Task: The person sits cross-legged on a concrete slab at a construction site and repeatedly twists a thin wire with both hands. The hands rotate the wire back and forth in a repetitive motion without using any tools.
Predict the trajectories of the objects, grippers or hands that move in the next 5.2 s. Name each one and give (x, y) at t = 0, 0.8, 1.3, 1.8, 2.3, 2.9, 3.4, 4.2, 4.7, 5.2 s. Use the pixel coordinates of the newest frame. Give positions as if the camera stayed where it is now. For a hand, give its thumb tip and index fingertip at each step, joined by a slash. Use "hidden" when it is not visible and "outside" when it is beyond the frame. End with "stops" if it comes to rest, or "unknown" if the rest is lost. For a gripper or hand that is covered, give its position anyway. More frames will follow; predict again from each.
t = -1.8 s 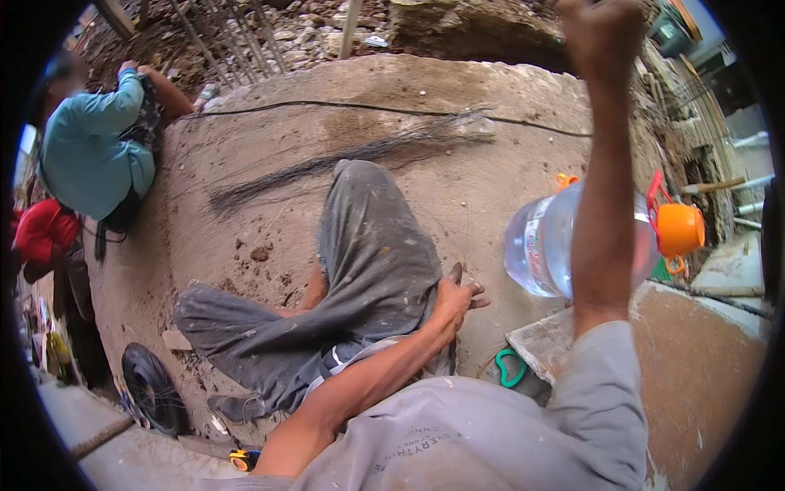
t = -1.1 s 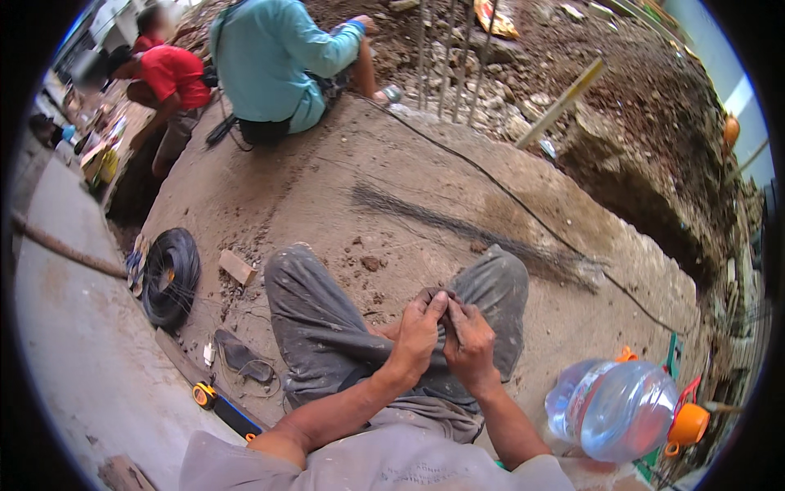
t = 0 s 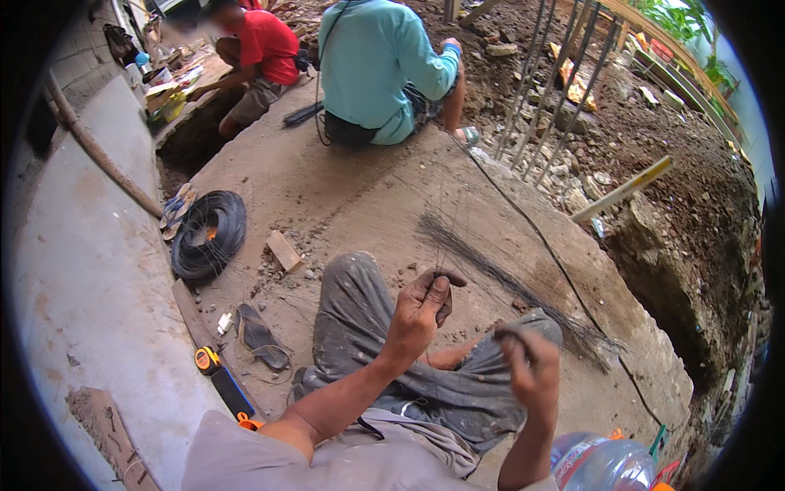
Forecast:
thin dark tie wire: (439, 264) (490, 297) (477, 305) (453, 280) (409, 233) (374, 157) (362, 146) (378, 235) (423, 313) (460, 378)
left hand: (446, 279)/(462, 286) (485, 317)/(488, 327) (444, 288)/(448, 265) (432, 221)/(449, 234) (243, 74)/(250, 73) (167, 58)/(179, 49) (137, 72)/(147, 67) (215, 133)/(221, 130) (351, 355)/(359, 354) (451, 423)/(473, 423)
right hand: (502, 347)/(502, 332) (493, 280)/(482, 277) (477, 282)/(463, 285) (456, 287)/(435, 301) (496, 340)/(495, 335) (493, 232)/(498, 248) (494, 214)/(523, 234) (514, 311)/(536, 320) (427, 262)/(442, 261) (463, 368)/(458, 359)

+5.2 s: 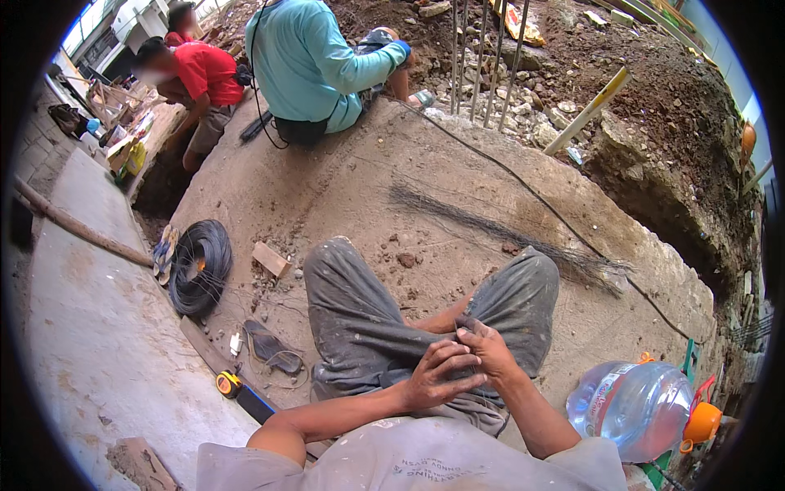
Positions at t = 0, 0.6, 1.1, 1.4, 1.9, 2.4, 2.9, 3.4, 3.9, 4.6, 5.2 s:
thin dark tie wire: (459, 334) (449, 253) (420, 237) (419, 238) (420, 235) (415, 236) (418, 242) (410, 245) (400, 258) (400, 281) (411, 281)
left hand: (463, 383)/(483, 377) (447, 262)/(452, 257) (420, 240)/(399, 193) (411, 239)/(402, 207) (407, 237)/(394, 203) (408, 242)/(404, 217) (410, 243)/(406, 219) (398, 248)/(395, 229) (393, 256)/(392, 246) (360, 263)/(357, 246) (397, 278)/(399, 282)
right hand: (460, 323)/(454, 316) (453, 272)/(451, 253) (425, 250)/(419, 243) (422, 250)/(416, 242) (426, 245)/(422, 239) (423, 248)/(419, 244) (424, 250)/(419, 249) (420, 254)/(412, 253) (414, 269)/(414, 265) (418, 291)/(419, 286) (424, 291)/(429, 285)

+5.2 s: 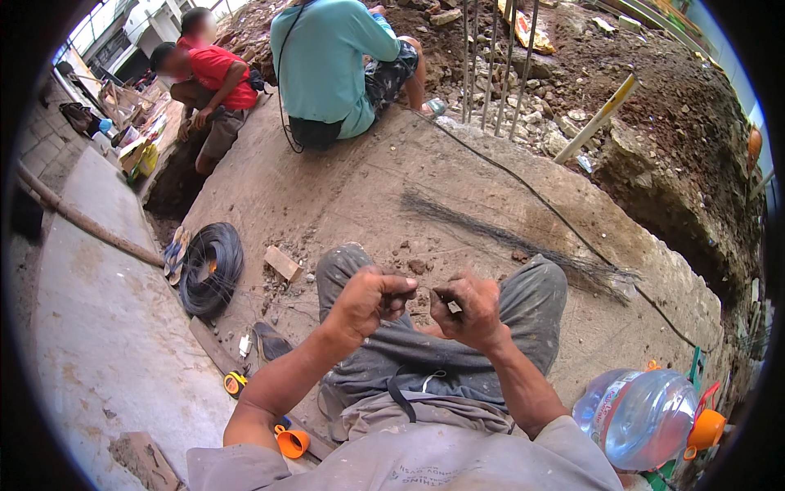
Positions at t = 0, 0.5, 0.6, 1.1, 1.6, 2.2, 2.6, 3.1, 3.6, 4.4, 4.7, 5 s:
thin dark tie wire: (424, 287) (431, 281) (432, 281) (431, 279) (434, 282) (482, 359) (493, 324) (491, 319) (474, 306) (444, 301) (453, 301) (445, 298)
left hand: (411, 284)/(413, 288) (415, 291)/(418, 278) (419, 287)/(419, 277) (418, 288)/(413, 272) (417, 281)/(416, 286) (475, 377)/(474, 371) (456, 284)/(461, 291) (452, 262)/(451, 260) (426, 256)/(428, 249) (420, 275)/(398, 253) (450, 283)/(433, 267) (444, 285)/(424, 272)
right hand: (437, 297)/(442, 291) (445, 292)/(450, 286) (445, 293)/(450, 288) (450, 291)/(453, 285) (447, 289)/(452, 282) (494, 348)/(487, 343) (498, 372)/(502, 359) (499, 374)/(503, 359) (493, 355)/(489, 348) (469, 337)/(467, 332) (470, 336)/(468, 333) (464, 338)/(460, 338)

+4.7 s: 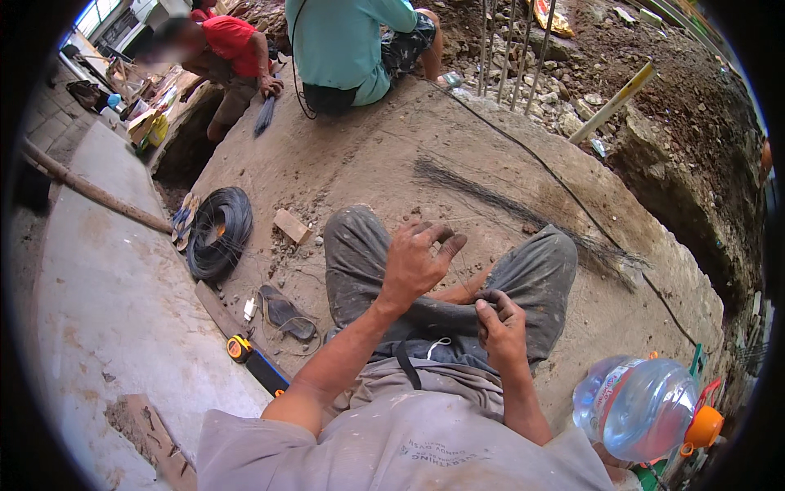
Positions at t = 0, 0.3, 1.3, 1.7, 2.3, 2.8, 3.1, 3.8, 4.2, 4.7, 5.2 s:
thin dark tie wire: (464, 264) (456, 261) (417, 267) (415, 276) (425, 286) (432, 296) (507, 252) (491, 260) (478, 265) (477, 265) (518, 259)
left hand: (461, 244)/(444, 228) (455, 246)/(435, 233) (407, 269)/(400, 262) (407, 281)/(406, 263) (419, 285)/(420, 275) (431, 294)/(430, 282) (505, 247)/(505, 236) (483, 250)/(483, 245) (468, 259)/(467, 257) (465, 259)/(455, 254) (507, 254)/(503, 256)
right hand: (479, 301)/(476, 298) (473, 303)/(468, 303) (424, 273)/(417, 276) (422, 279)/(412, 290) (428, 292)/(421, 301) (434, 305)/(429, 309) (513, 259)/(500, 264) (506, 281)/(508, 280) (492, 269)/(481, 277) (487, 264)/(482, 278) (528, 263)/(526, 275)

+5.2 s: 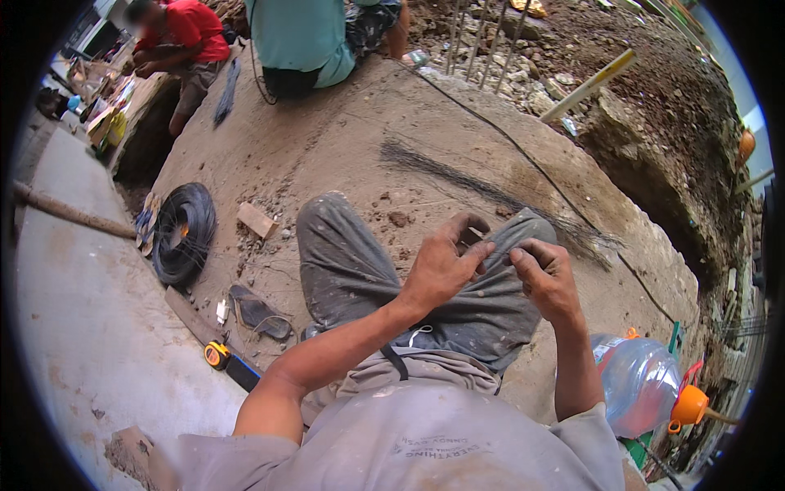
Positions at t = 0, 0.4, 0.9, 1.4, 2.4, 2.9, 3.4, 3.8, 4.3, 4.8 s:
thin dark tie wire: (503, 250) (498, 261) (484, 268) (469, 281) (446, 269) (470, 212) (455, 222) (453, 236) (476, 257) (503, 262)
left hand: (491, 246)/(486, 247) (482, 268)/(483, 255) (474, 276)/(471, 258) (453, 282)/(452, 272) (416, 266)/(430, 254) (441, 204)/(443, 193) (449, 207)/(440, 183) (442, 222)/(433, 212) (471, 241)/(462, 239) (493, 246)/(482, 241)
right hand: (513, 254)/(511, 266) (510, 266)/(510, 273) (502, 278)/(501, 278) (484, 295)/(490, 297) (461, 280)/(448, 281) (495, 237)/(490, 225) (474, 232)/(468, 238) (465, 242)/(460, 244) (486, 281)/(475, 286) (508, 279)/(506, 279)

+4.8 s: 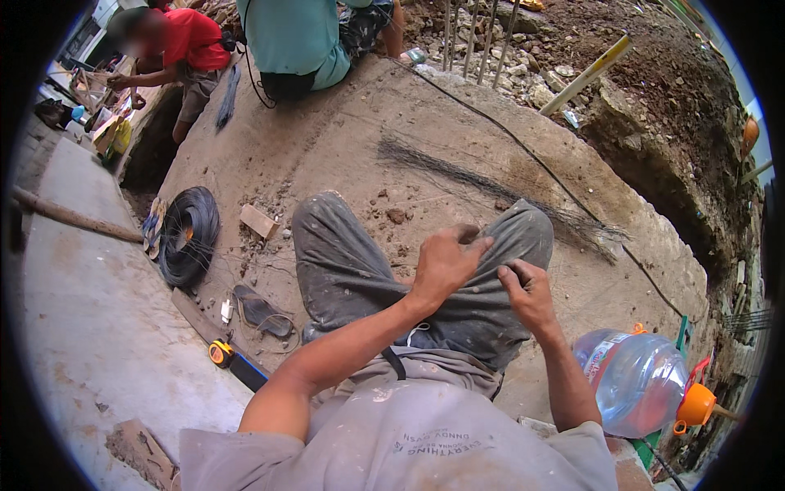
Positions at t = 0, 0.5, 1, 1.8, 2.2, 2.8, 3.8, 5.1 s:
thin dark tie wire: (495, 255) (493, 255) (474, 273) (461, 266) (449, 264) (432, 271) (498, 278) (473, 275)
left hand: (484, 239)/(474, 234) (477, 257)/(495, 230) (463, 263)/(472, 249) (442, 256)/(439, 248) (437, 254)/(434, 245) (419, 259)/(417, 246) (483, 260)/(486, 256) (460, 259)/(460, 246)
right hand: (502, 272)/(500, 272) (499, 269)/(497, 272) (485, 289)/(478, 286) (477, 276)/(467, 286) (466, 284)/(470, 277) (442, 280)/(443, 292) (509, 293)/(501, 297) (490, 302)/(489, 298)

